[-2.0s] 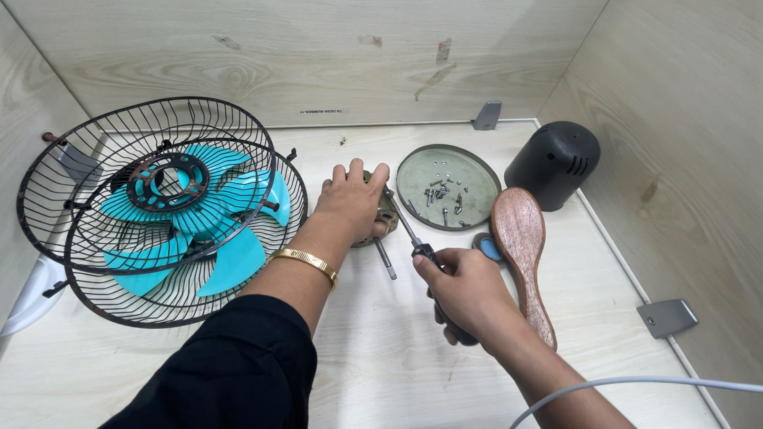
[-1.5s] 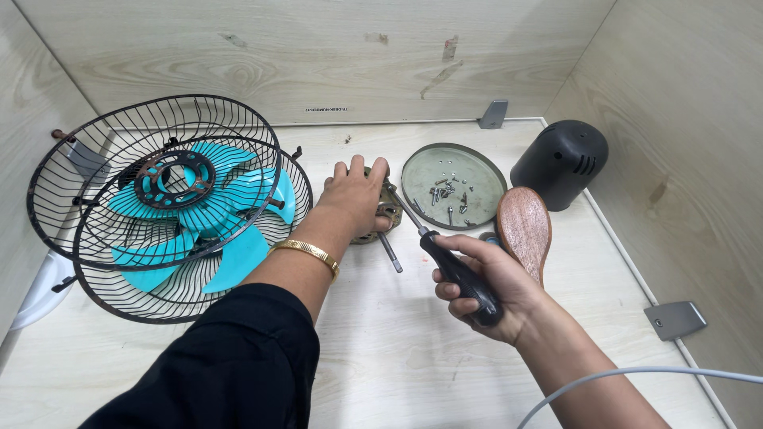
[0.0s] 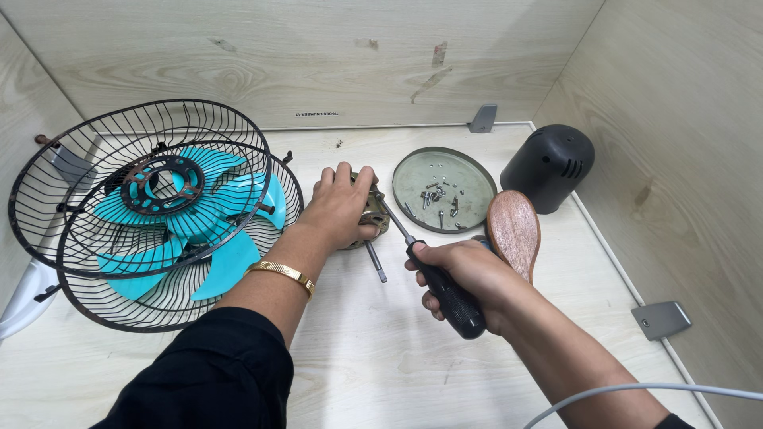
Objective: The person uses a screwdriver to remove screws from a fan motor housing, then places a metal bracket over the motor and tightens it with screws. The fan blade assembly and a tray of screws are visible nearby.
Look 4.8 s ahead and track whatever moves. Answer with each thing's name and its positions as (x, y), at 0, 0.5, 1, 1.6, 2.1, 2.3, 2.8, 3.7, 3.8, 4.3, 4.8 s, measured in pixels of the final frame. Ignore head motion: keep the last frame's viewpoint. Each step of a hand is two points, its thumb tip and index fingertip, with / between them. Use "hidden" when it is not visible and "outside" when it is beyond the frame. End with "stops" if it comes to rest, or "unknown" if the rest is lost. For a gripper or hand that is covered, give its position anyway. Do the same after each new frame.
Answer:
left hand: (377, 238)/(374, 187) (375, 238)/(374, 185) (373, 237)/(372, 184) (373, 237)/(371, 181) (374, 237)/(371, 184) (374, 237)/(371, 184) (372, 242)/(372, 186) (372, 235)/(374, 180) (372, 236)/(372, 180) (371, 241)/(367, 168) (370, 239)/(361, 183)
right hand: (420, 246)/(411, 270) (421, 246)/(405, 271) (412, 247)/(404, 268) (430, 245)/(423, 264) (413, 255)/(408, 271) (418, 247)/(402, 268) (421, 253)/(413, 269) (424, 243)/(405, 266) (418, 249)/(408, 272) (406, 265)/(415, 284) (397, 251)/(381, 278)

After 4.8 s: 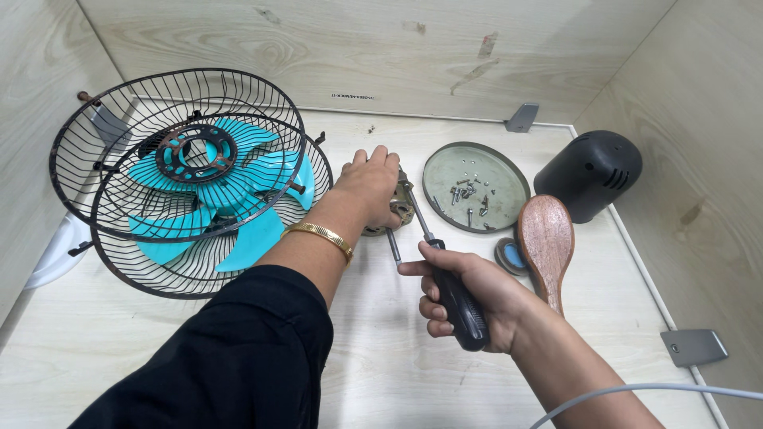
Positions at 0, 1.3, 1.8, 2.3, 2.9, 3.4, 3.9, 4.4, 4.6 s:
right hand: (426, 246)/(406, 272) (444, 247)/(425, 278) (451, 251)/(437, 270) (434, 257)/(435, 285) (444, 249)/(429, 269) (440, 252)/(429, 275) (433, 245)/(419, 281) (433, 242)/(420, 278) (425, 243)/(418, 284)

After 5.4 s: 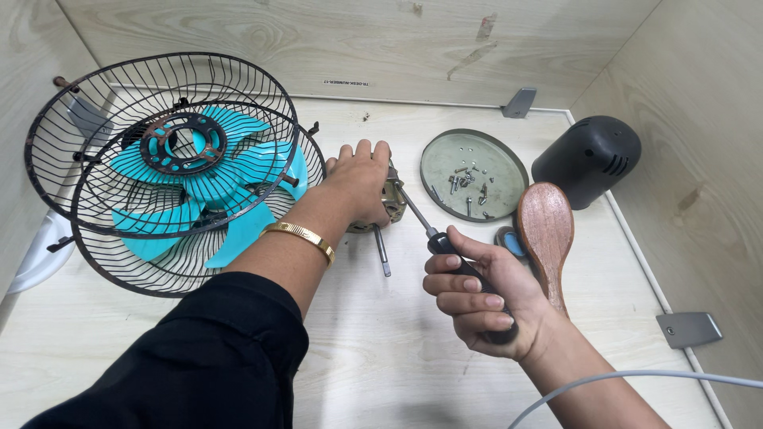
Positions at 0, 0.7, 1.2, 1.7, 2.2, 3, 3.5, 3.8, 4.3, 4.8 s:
black-handled screwdriver: (448, 254) (469, 279) (481, 274) (474, 273) (453, 259) (446, 258) stops
metal fan motor with shaft: (376, 200) (381, 205) (403, 204) (397, 219) (391, 222) (389, 225) (391, 223) (388, 220) (390, 221) (384, 224)
left hand: (384, 235)/(385, 166) (399, 233)/(376, 162) (430, 228)/(382, 166) (403, 258)/(385, 176) (421, 255)/(391, 180) (441, 248)/(409, 189) (429, 240)/(412, 186) (427, 241)/(413, 188) (427, 238)/(411, 190) (421, 262)/(415, 174)
right hand: (451, 230)/(457, 267) (462, 299)/(475, 292) (466, 283)/(474, 291) (478, 278)/(475, 283) (445, 276)/(461, 265) (435, 199)/(452, 193) (429, 203)/(446, 210) (434, 201)/(439, 211) (447, 205)/(459, 207) (446, 198)/(449, 198)

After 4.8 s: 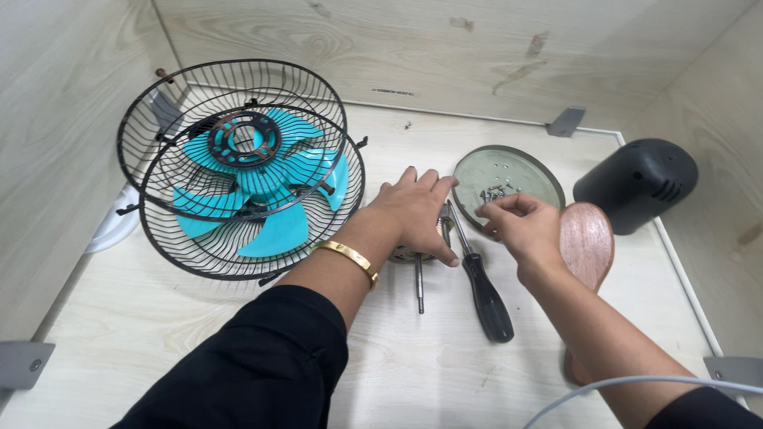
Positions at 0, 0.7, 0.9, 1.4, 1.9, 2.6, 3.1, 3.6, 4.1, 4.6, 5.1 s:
metal fan motor with shaft: (418, 230) (424, 234) (426, 233) (425, 231) (423, 229) (423, 235) (434, 242) stops
left hand: (453, 270)/(453, 183) (449, 267)/(460, 181) (448, 266)/(461, 189) (446, 262)/(445, 204) (447, 260)/(445, 202) (430, 275)/(453, 200) (405, 269)/(434, 199) (425, 276)/(407, 255) (431, 269)/(411, 260) (436, 270)/(414, 256) (439, 268)/(414, 258)
right hand: (482, 209)/(486, 209) (458, 244)/(458, 237) (455, 240)/(457, 235) (456, 244)/(457, 232) (451, 234)/(454, 203) (445, 234)/(466, 177) (429, 267)/(477, 203) (409, 256)/(466, 217) (416, 257)/(463, 216) (418, 258)/(459, 214) (508, 253)/(507, 244)

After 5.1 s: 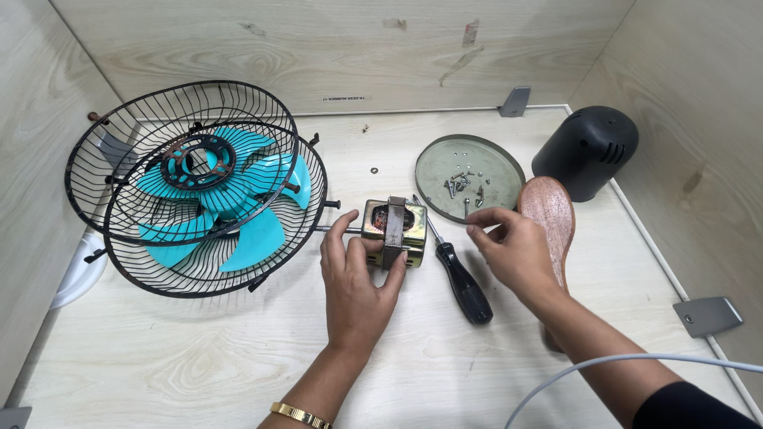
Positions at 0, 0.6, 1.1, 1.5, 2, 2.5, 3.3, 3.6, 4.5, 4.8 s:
metal fan motor with shaft: (393, 229) (395, 225) (396, 224) (388, 208) stops
small metal screw: hidden hidden hidden (453, 216) (402, 219) (403, 219) (404, 218) (406, 218) stops
left hand: (404, 257)/(378, 251) (406, 253)/(381, 245) (407, 255)/(379, 243) (407, 230)/(378, 224) (412, 226)/(380, 228) (411, 224)/(378, 224) (412, 228)/(381, 226) (413, 226)/(382, 227) (407, 228)/(377, 227) (405, 229)/(347, 213)
right hand: (471, 233)/(470, 224) (439, 198)/(432, 189) (444, 187)/(444, 182) (455, 220)/(455, 215) (414, 219)/(418, 220) (411, 217)/(413, 219) (411, 211)/(414, 217) (414, 216)/(418, 220) (423, 214)/(424, 208) (420, 214)/(424, 206)

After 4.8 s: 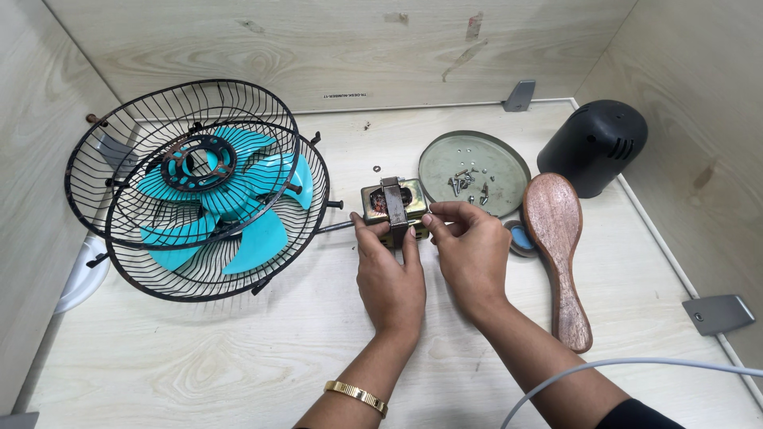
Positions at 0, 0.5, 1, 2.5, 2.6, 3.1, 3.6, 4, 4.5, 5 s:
left hand: (412, 231)/(353, 216) (413, 232)/(354, 213) (414, 236)/(362, 217) (412, 235)/(366, 215) (413, 235)/(366, 214) (414, 234)/(371, 220) (414, 230)/(366, 214) stops
right hand: (427, 216)/(431, 208) (425, 223)/(427, 217) (418, 227)/(422, 219) (412, 222)/(421, 209) (414, 220)/(424, 215) (413, 224)/(420, 220) (415, 220)/(421, 224) (416, 219)/(420, 226) (416, 223)/(415, 224) (412, 214)/(430, 216)

